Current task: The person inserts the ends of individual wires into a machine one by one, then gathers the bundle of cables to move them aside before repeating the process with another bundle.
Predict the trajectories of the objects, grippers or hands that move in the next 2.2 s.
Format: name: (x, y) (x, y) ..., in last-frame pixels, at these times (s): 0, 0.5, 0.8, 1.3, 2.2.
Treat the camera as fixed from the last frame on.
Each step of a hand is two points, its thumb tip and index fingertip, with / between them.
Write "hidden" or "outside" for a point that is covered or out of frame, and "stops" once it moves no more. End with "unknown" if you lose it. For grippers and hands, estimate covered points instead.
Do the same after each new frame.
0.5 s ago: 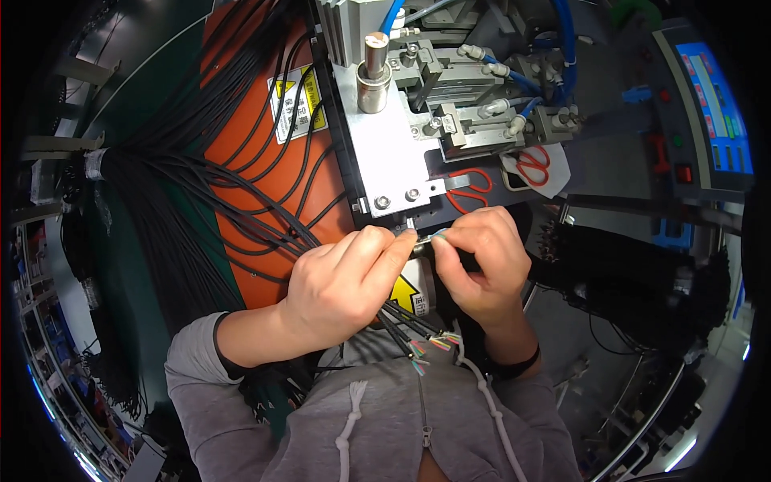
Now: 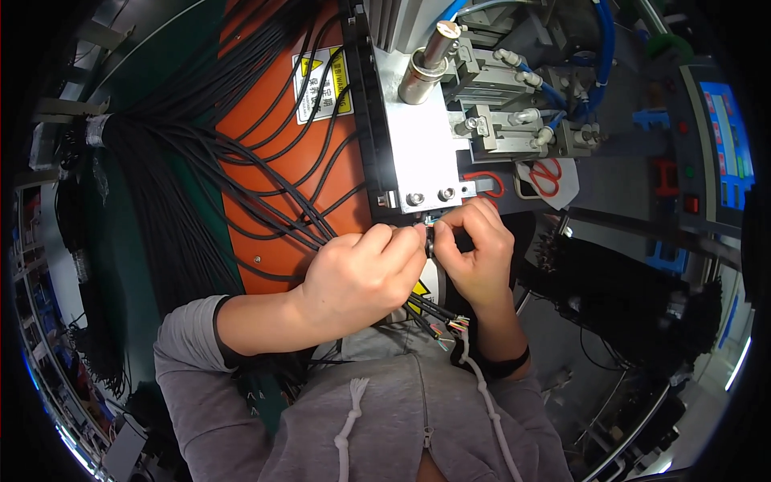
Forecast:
bunch of black cables: (306, 229) (310, 226) (301, 225) (287, 212) (290, 219)
black cable with colored wire ends: hidden hidden hidden (450, 266) (441, 244)
left hand: (399, 254)/(421, 231) (400, 256)/(408, 237) (393, 254)/(402, 233) (404, 257)/(413, 223) (413, 276)/(430, 256)
right hand: (442, 224)/(448, 225) (438, 220)/(445, 220) (435, 223)/(442, 218) (454, 285)/(466, 272) (447, 243)/(451, 241)

